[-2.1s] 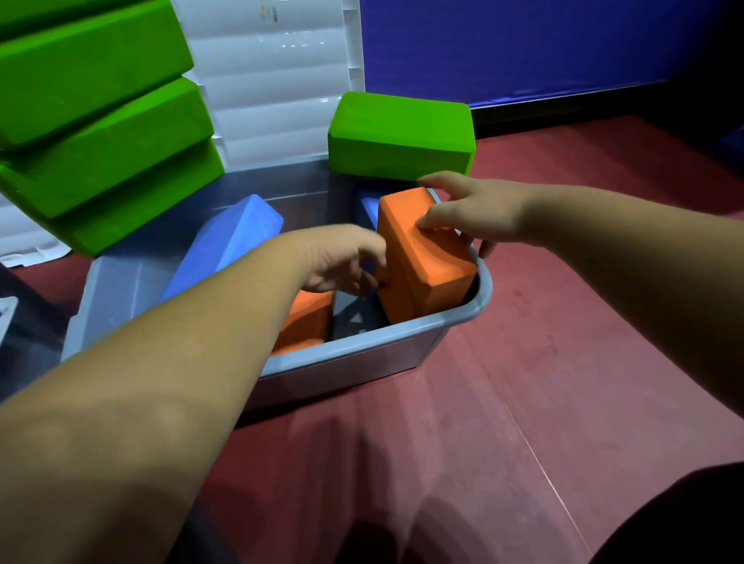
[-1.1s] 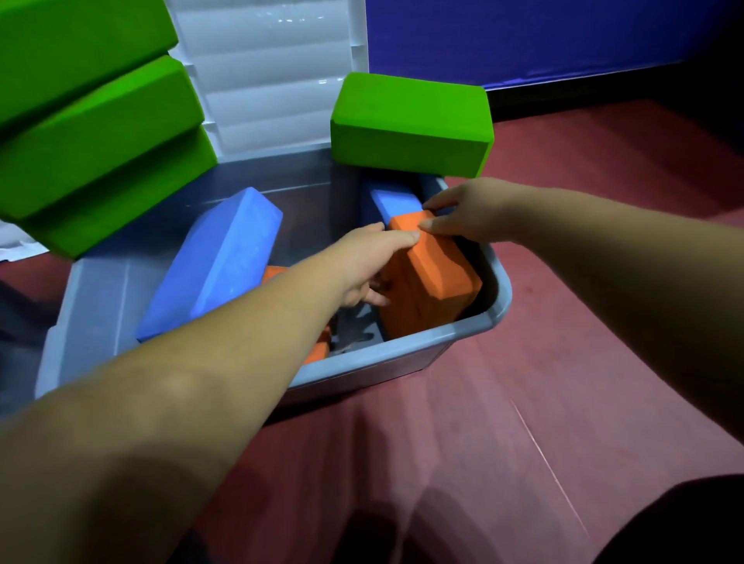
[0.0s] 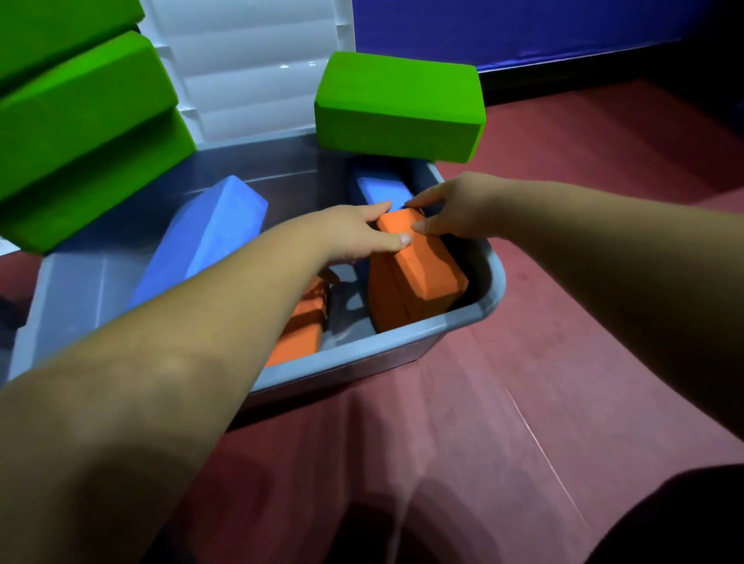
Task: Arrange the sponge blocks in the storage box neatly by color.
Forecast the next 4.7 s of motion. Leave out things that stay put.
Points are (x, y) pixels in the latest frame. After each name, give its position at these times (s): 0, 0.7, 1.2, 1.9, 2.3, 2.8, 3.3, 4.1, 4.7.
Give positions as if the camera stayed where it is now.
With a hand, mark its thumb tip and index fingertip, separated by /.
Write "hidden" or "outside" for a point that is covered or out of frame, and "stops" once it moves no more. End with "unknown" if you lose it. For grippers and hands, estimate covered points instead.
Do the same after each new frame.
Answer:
green sponge block: (400, 107) (400, 107) (400, 107) (400, 107) (397, 105) (363, 158) (365, 248) (356, 283) (370, 284)
left hand: (412, 238)/(390, 199) (409, 241)/(377, 195) (411, 243)/(380, 192) (375, 217)/(351, 199) (329, 212)/(305, 188) (305, 272)/(295, 251) (329, 239)/(337, 271) (354, 269)/(341, 285) (372, 316)/(369, 315)
right hand: (411, 223)/(408, 200) (417, 235)/(409, 206) (423, 238)/(415, 211) (465, 103)/(466, 158) (467, 104)/(458, 139) (417, 84)/(424, 122) (353, 179)/(399, 225) (367, 237)/(362, 225) (349, 238)/(363, 231)

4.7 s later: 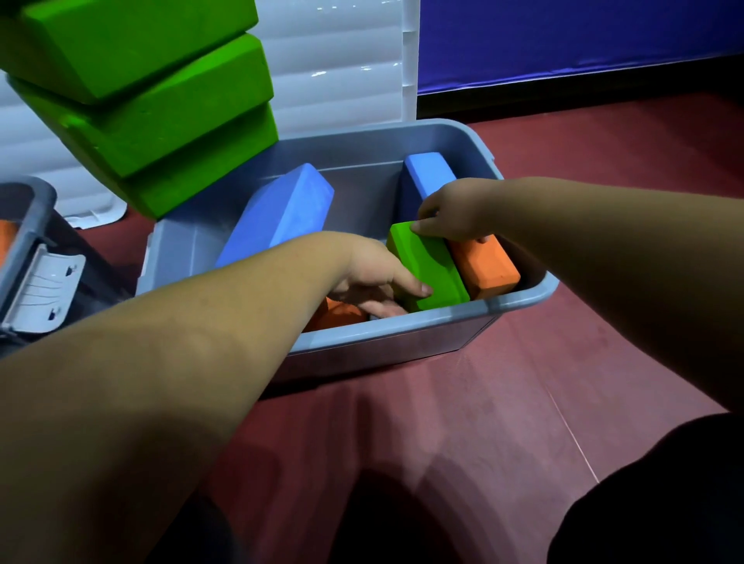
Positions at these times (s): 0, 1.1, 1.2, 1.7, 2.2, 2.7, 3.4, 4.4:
green sponge block: (428, 267) (410, 267) stops
blue sponge block: (279, 216) (296, 164) (294, 174) (354, 161) (363, 176) (361, 175) (375, 171) (369, 129)
orange sponge block: (341, 314) (341, 314) (341, 314) (341, 314) (341, 314) (341, 314) (331, 290) (281, 296)
orange sponge block: (288, 307) (288, 307) (288, 307) (278, 269) (266, 281) (263, 243) stops
left hand: (429, 296)/(424, 296) (291, 231)/(276, 169) (283, 234)/(286, 160) (303, 299)/(324, 299) (293, 278)/(293, 260) (297, 347)/(280, 353) (301, 343)/(297, 350) (328, 230)/(288, 231)
right hand: (412, 223)/(422, 220) (366, 104)/(374, 164) (371, 116)/(382, 158) (400, 133)/(421, 155) (372, 151)/(410, 167) (364, 147)/(414, 143) (386, 147)/(431, 150) (381, 81)/(437, 91)

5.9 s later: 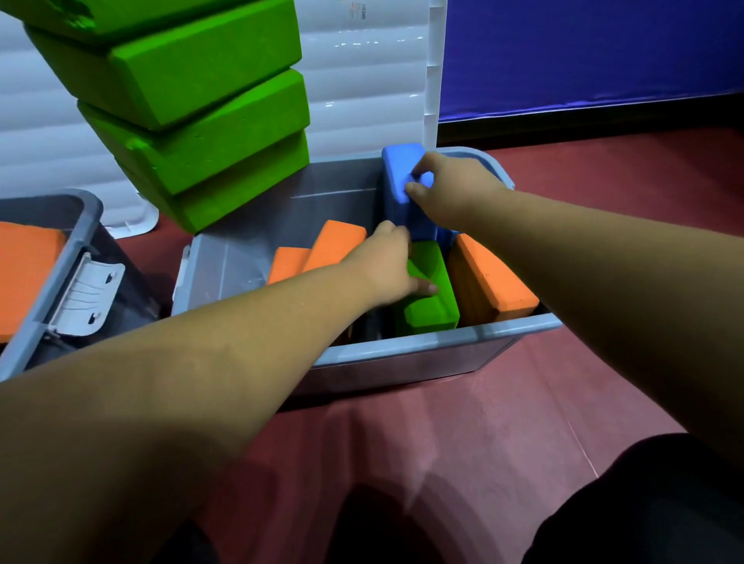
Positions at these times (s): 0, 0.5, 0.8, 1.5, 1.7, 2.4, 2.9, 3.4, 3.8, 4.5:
blue sponge block: (408, 190) (417, 195) (419, 195) (413, 202) (419, 198) (378, 223) stops
orange sponge block: (332, 256) (332, 256) (332, 256) (332, 256) (332, 256) (326, 285) (337, 297) (357, 309) (359, 304) (366, 298)
orange sponge block: (288, 266) (288, 266) (288, 266) (288, 266) (288, 266) (288, 266) (288, 266) (280, 299) (286, 298) (289, 292)
left hand: (435, 288)/(406, 249) (439, 296)/(401, 199) (439, 293)/(405, 207) (442, 290)/(409, 214) (446, 287)/(414, 214) (347, 279)/(308, 236) (315, 319)/(330, 266) (283, 329)/(267, 325) (283, 335)/(240, 338) (311, 281)/(270, 266)
right hand: (412, 181)/(418, 173) (426, 193)/(417, 192) (421, 206)/(414, 204) (442, 227)/(427, 220) (446, 232)/(430, 216) (391, 235)/(380, 229) (325, 259)/(357, 232) (342, 287)/(374, 260) (333, 266)/(365, 244) (355, 248)/(378, 246)

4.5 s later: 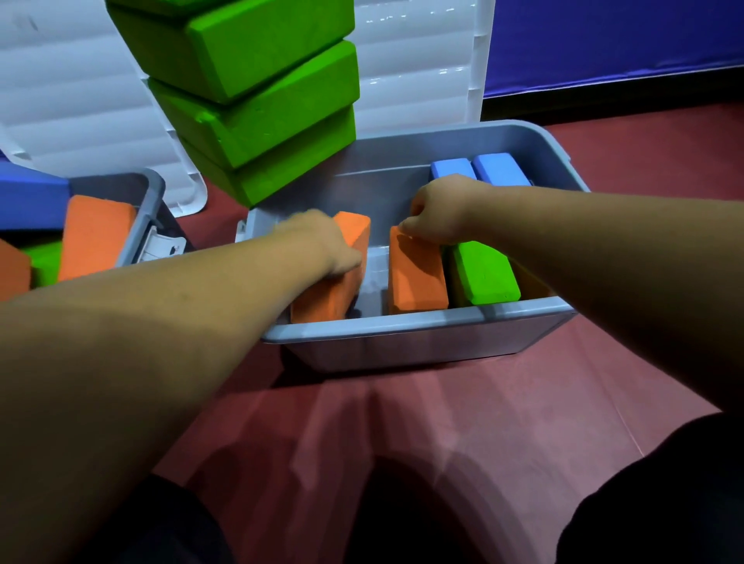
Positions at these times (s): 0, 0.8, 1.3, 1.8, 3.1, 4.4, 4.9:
orange sponge block: (416, 271) (411, 266) (411, 266) (411, 266) (429, 266) (437, 274) (437, 274)
orange sponge block: (335, 267) (436, 124) (437, 115) (435, 131) (417, 195) (405, 191) (405, 191)
left hand: (359, 255)/(318, 241) (422, 148)/(412, 73) (438, 127)/(424, 105) (425, 121)/(425, 121) (438, 261)/(428, 269) (319, 196)/(317, 216) (98, 73)/(121, 93)
right hand: (403, 223)/(425, 222) (467, 79)/(442, 127) (470, 77)/(452, 107) (469, 77)/(447, 121) (424, 211)/(439, 181) (363, 131)/(358, 153) (273, 6)/(293, 55)

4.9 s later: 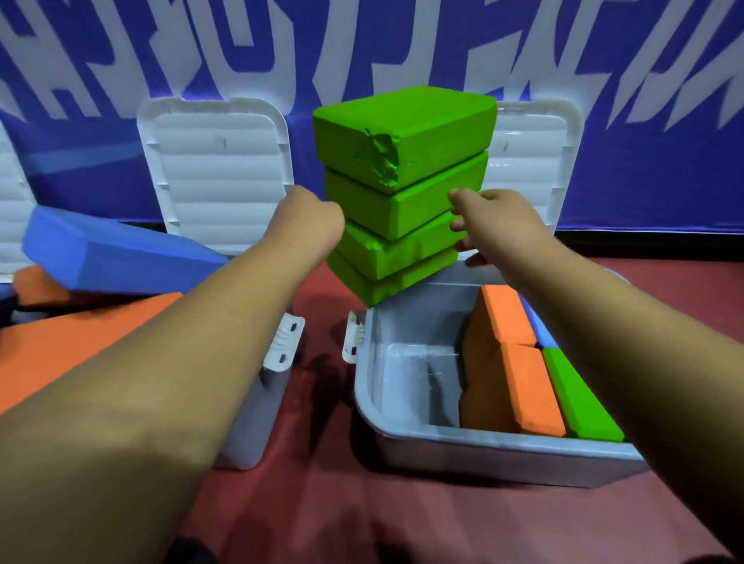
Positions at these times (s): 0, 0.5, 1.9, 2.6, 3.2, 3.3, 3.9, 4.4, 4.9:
chipped green sponge block: (405, 134) (404, 134) (575, 269) (515, 346) (488, 376) (485, 377) (478, 384) stops
green sponge block: (406, 198) (392, 203) (595, 351) (591, 305) (591, 305) (591, 305) (581, 307) (573, 303) (556, 282)
left hand: (325, 217)/(321, 223) (328, 197)/(337, 155) (541, 275)/(530, 312) (493, 346)/(485, 353) (530, 390)/(466, 338) (529, 388)/(465, 333) (522, 384)/(473, 380) (521, 372)/(464, 331) (484, 341)/(456, 323)
right hand: (454, 194)/(451, 218) (421, 105)/(425, 161) (644, 268)/(635, 285) (530, 252)/(544, 299) (536, 309)/(510, 315) (545, 304)/(518, 309) (617, 311)/(625, 326) (575, 327)/(595, 355) (621, 266)/(613, 280)

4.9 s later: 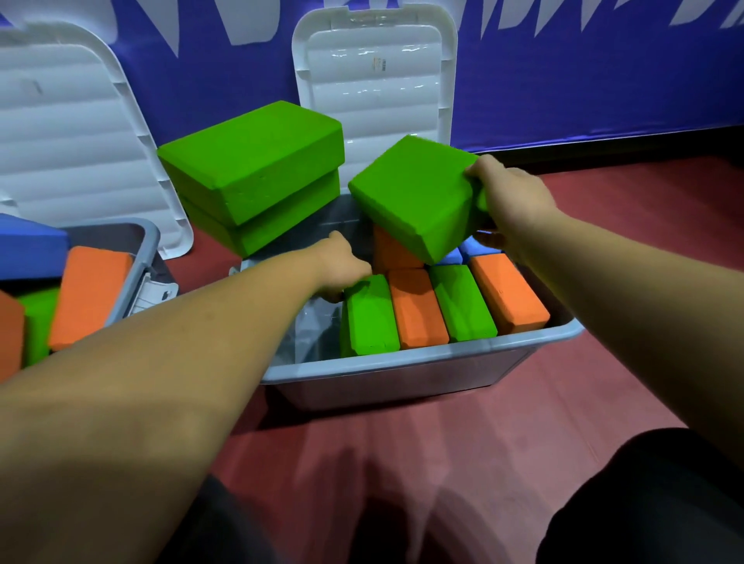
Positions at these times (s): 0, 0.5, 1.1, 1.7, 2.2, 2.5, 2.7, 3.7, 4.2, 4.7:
green sponge block: (420, 195) (391, 208) (367, 203) (356, 241) (355, 245) (353, 255) stops
green sponge block: (252, 159) (252, 159) (252, 159) (252, 159) (252, 159) (252, 159) (252, 159) (254, 157) (340, 136) (374, 184)
left hand: (366, 271)/(340, 258) (364, 241)/(357, 248) (347, 180)/(366, 248) (352, 256)/(347, 272) (352, 258)/(344, 283) (346, 278)/(351, 283) (337, 268)/(338, 279) (217, 154)/(246, 234) (255, 159)/(289, 219) (345, 224)/(338, 256)
right hand: (471, 167)/(472, 185) (424, 172)/(422, 176) (395, 180)/(390, 161) (376, 257)/(373, 252) (383, 261)/(375, 257) (384, 272)/(380, 266) (379, 257)/(371, 251) (339, 231)/(333, 243) (415, 162)/(403, 186) (461, 130)/(420, 183)

